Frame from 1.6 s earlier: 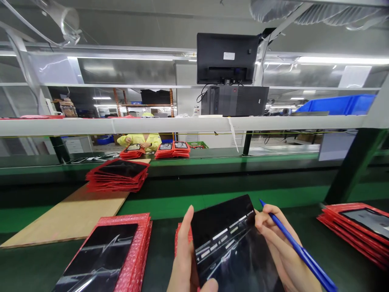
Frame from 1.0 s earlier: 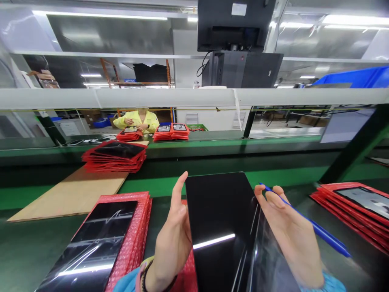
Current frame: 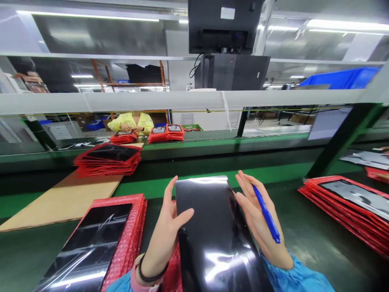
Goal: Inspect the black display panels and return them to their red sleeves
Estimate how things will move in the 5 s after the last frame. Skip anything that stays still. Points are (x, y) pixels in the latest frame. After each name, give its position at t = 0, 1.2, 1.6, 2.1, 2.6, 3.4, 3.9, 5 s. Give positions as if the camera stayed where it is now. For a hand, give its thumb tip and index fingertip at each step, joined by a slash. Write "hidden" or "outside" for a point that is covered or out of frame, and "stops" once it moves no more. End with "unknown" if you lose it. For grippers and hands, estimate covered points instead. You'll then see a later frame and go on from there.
black display panel with film: (214, 239) (207, 266) (191, 282) (68, 276) (109, 232) stops
red bubble sleeve: (173, 272) (173, 272) (226, 258) (117, 263) (138, 265) stops
black display panel with film: hidden hidden hidden (205, 260) (205, 260) (210, 259) (207, 226) (209, 204)
blue pen: (266, 213) (238, 244) (241, 242) (254, 245) (250, 269) (281, 273) (304, 261) hidden
left hand: (192, 204)/(174, 178) (177, 239)/(174, 236) (172, 235)/(171, 216) (72, 244)/(78, 226) (162, 253)/(162, 241) (197, 246)/(193, 221) (182, 202)/(173, 186) (212, 240)/(229, 236)
right hand: (240, 193)/(244, 179) (222, 240)/(219, 233) (226, 236)/(222, 224) (244, 225)/(229, 221) (224, 268)/(238, 279) (244, 242)/(235, 259) (247, 216)/(234, 213) unknown

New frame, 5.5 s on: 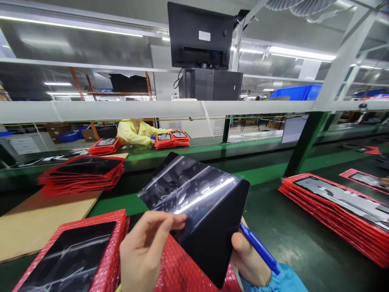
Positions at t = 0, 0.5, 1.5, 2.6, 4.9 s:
black display panel with film: (198, 211) (192, 212) (157, 227) (170, 234) (215, 241)
blue pen: (258, 247) (262, 244) (263, 263) (234, 267) (275, 227)
left hand: (168, 219)/(172, 223) (137, 197)/(137, 195) (106, 200)/(105, 205) (117, 211)/(128, 217) unknown
right hand: (232, 235)/(214, 197) (233, 209)/(212, 195) (211, 249)/(205, 233) (199, 266)/(196, 217) (251, 213)/(258, 207)

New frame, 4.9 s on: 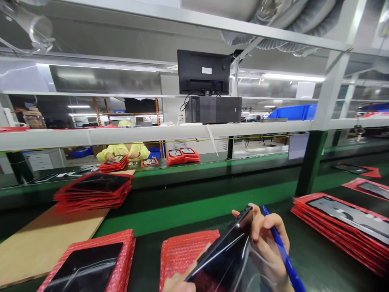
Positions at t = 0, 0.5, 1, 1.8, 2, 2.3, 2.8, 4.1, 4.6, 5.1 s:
black display panel with film: (225, 260) (225, 262) (214, 263) (205, 273) (205, 273) (208, 274) (212, 284) outside outside outside
red bubble sleeve: (182, 255) (182, 255) (182, 255) (182, 255) (182, 255) (182, 255) (182, 255) (182, 255) outside outside
blue pen: (282, 250) (282, 252) (270, 236) (266, 229) (269, 231) (255, 226) (250, 230) outside outside outside
right hand: (258, 234)/(265, 228) (246, 226)/(251, 221) (238, 221)/(245, 219) (240, 219)/(246, 212) (237, 217)/(241, 210) (227, 218)/(231, 207) (228, 216)/(230, 208) (219, 280)/(213, 277) (232, 265)/(222, 272) outside

